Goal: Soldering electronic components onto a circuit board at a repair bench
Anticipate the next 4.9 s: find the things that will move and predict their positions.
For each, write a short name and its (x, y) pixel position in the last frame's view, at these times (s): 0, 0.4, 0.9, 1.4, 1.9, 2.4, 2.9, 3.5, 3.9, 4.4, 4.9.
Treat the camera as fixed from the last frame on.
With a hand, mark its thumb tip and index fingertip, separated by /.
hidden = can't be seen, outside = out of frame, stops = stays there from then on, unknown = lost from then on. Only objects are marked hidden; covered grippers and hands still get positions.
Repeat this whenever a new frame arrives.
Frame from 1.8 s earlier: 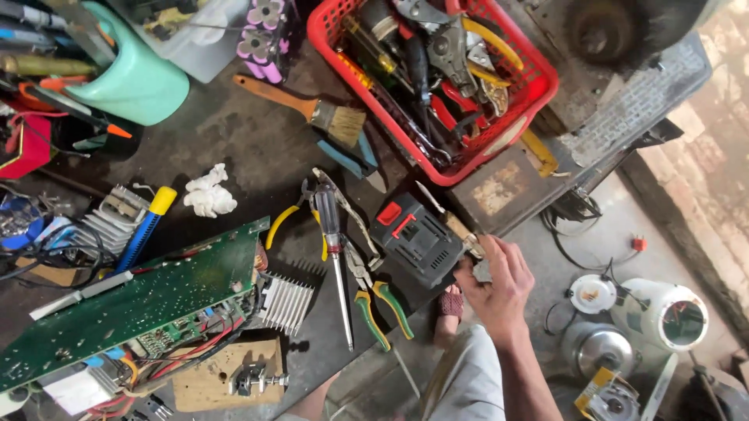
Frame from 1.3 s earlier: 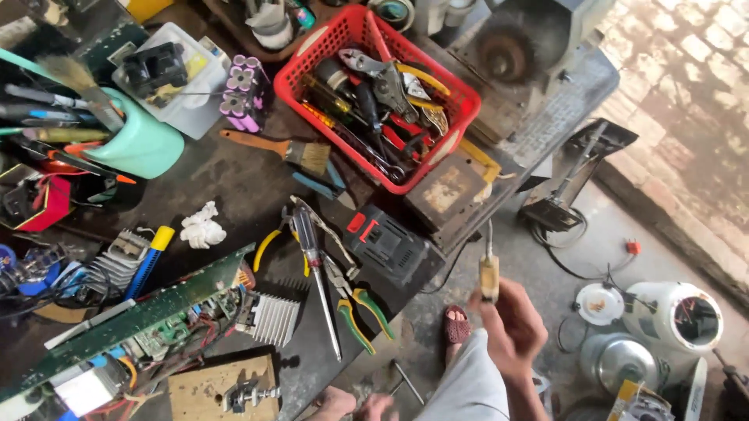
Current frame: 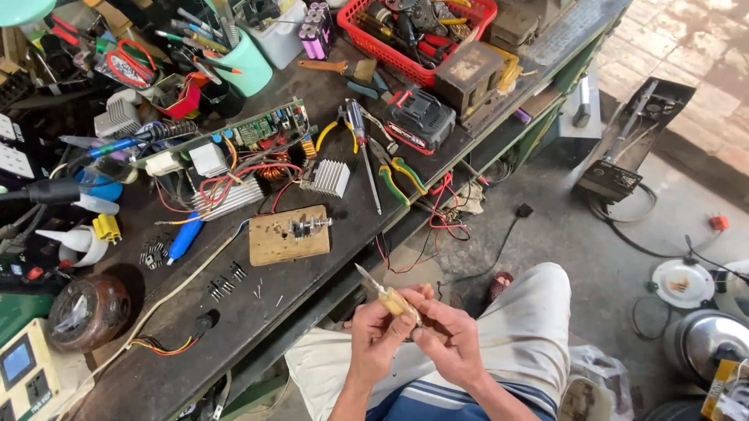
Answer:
wooden-handled soldering iron: (393, 302) (356, 322) (386, 313) (417, 305) (515, 348) (439, 302) (383, 159) (401, 85) (398, 89) (397, 87) (390, 79)
black power plug on a cord: (523, 212) (538, 194) (494, 219) (465, 236) (444, 248) (484, 190) (531, 86) (439, 91) (440, 93) (431, 92) (426, 91)
left hand: (411, 316)/(423, 302) (365, 320)/(385, 301) unknown
right hand: (414, 330)/(406, 294) (405, 338)/(382, 307) (537, 252)/(505, 249) (496, 373)/(469, 342) (454, 238)/(452, 249) (493, 200)/(493, 177) (530, 104)/(531, 90) (442, 117)/(445, 96) (446, 116)/(453, 102) (435, 112)/(438, 103) (422, 110)/(436, 101)

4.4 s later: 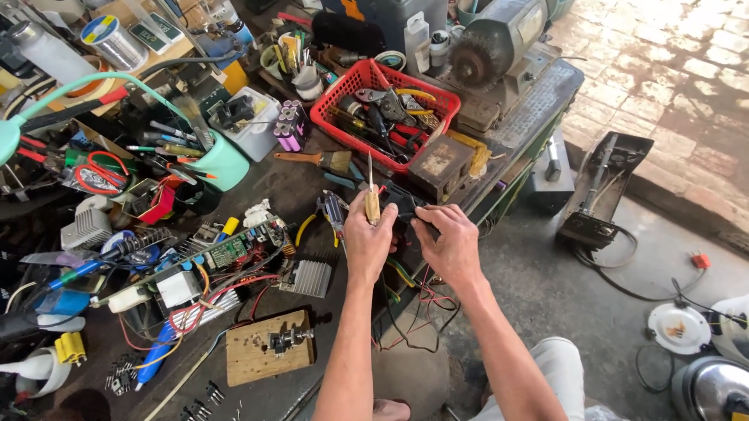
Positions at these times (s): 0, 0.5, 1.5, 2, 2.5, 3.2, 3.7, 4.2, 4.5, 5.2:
wooden-handled soldering iron: (372, 202) (365, 193) (391, 353) (384, 371) (386, 374) (392, 372) (392, 372) (390, 369) stops
left hand: (392, 205)/(379, 190) (380, 201)/(378, 190) (405, 346)/(423, 364) (405, 414)/(400, 388) (401, 415)/(400, 393) (406, 419)/(408, 369) (403, 408)/(410, 373) (406, 410)/(410, 372) (407, 414)/(408, 370) (402, 409)/(402, 370)
right hand: (413, 222)/(415, 212) (399, 219)/(413, 208) (408, 396)/(409, 386) (421, 411)/(405, 387) (419, 412)/(406, 385) (426, 413)/(412, 386) (423, 409)/(410, 381) (419, 406)/(409, 382) (422, 408)/(408, 382) (414, 405)/(404, 383)

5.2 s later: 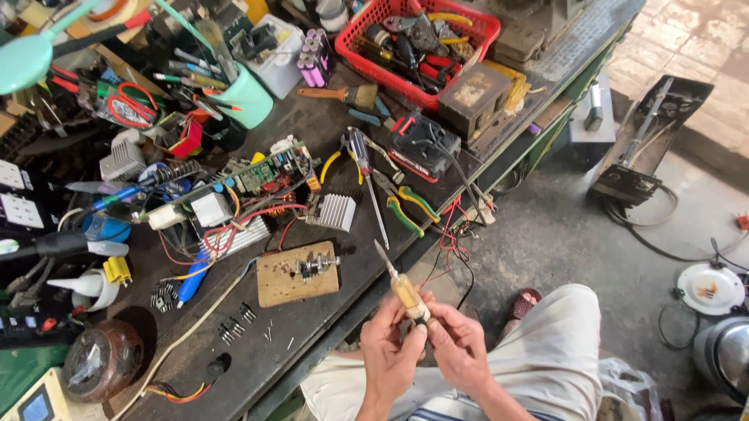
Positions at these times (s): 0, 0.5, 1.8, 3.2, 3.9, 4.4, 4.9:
wooden-handled soldering iron: (405, 291) (393, 290) (353, 279) (370, 280) (378, 298) (382, 303) (382, 303)
green and yellow pliers: (405, 202) (405, 202) (396, 202) (455, 343) (471, 335) (467, 339) (458, 319)
left hand: (420, 326)/(421, 292) (410, 320)/(410, 288) (349, 304)/(369, 275) (369, 301)/(392, 293) (385, 331)/(397, 300) (394, 350)/(402, 306) (392, 346)/(395, 297)
right hand: (431, 328)/(422, 309) (420, 322)/(409, 302) (397, 222)/(411, 195) (420, 344)/(428, 314) (445, 338)/(450, 319) (441, 338)/(444, 329) (437, 321)/(439, 307)

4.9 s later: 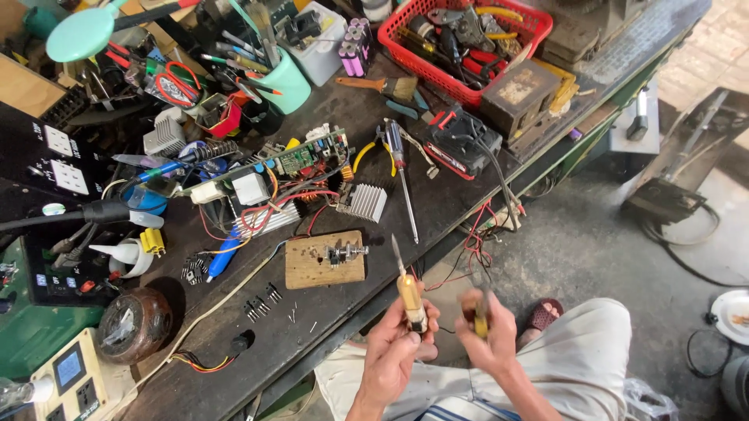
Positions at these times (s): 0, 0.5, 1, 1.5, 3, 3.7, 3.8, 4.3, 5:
wooden-handled soldering iron: (408, 291) (406, 309) (427, 308) (512, 265) (542, 284) (457, 239) (464, 249) (371, 316) (317, 324)
green and yellow pliers: (481, 316) (433, 191) (436, 200) stops
left hand: (416, 335)/(421, 287) (404, 329)/(421, 309) (421, 328)/(435, 312) (499, 325)/(493, 290) (441, 343)/(444, 344) (300, 340)/(289, 326) (298, 340)/(291, 326) (298, 338)/(298, 332) (289, 334)/(293, 329)
right hand: (460, 316)/(462, 302) (417, 205)/(441, 183) (460, 335)/(468, 336) (459, 282)/(490, 245) (557, 301)/(520, 294) (434, 262)/(450, 266) (437, 273)/(448, 265) (353, 330)/(359, 336) (317, 342)/(312, 338)

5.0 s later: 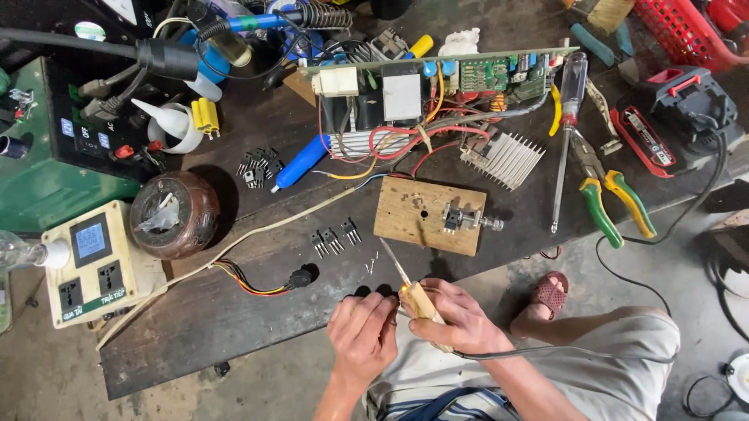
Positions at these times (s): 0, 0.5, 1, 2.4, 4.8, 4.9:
wooden-handled soldering iron: (420, 302) (414, 286) (426, 282) (638, 316) hidden outside
blue spool of solder wire: (302, 35) (302, 35) (302, 35) hidden outside outside
left hand: (388, 306)/(393, 301) (385, 297)/(387, 295) (388, 306)/(388, 304) (386, 302)/(385, 292) outside outside
right hand: (414, 322)/(414, 319) (405, 311)/(405, 309) (404, 302)/(422, 313) (663, 348)/(662, 322) unknown

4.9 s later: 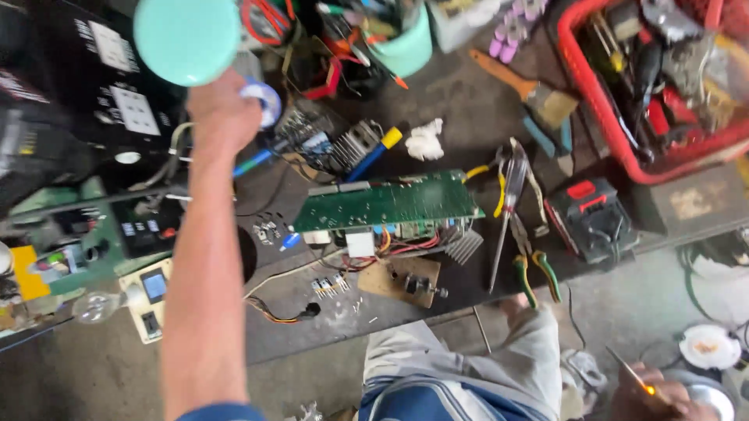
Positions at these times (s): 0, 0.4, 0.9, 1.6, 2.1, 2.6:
wooden-handled soldering iron: (653, 394) (585, 379) outside outside outside outside
blue spool of solder wire: (260, 105) (241, 259) (443, 363) (451, 411) (448, 418) (393, 416)
left hand: (254, 105)/(252, 98) (266, 286)/(260, 281) (429, 384)/(439, 383) outside outside outside
right hand: outside/(674, 413) (616, 389)/(604, 373) outside outside outside outside

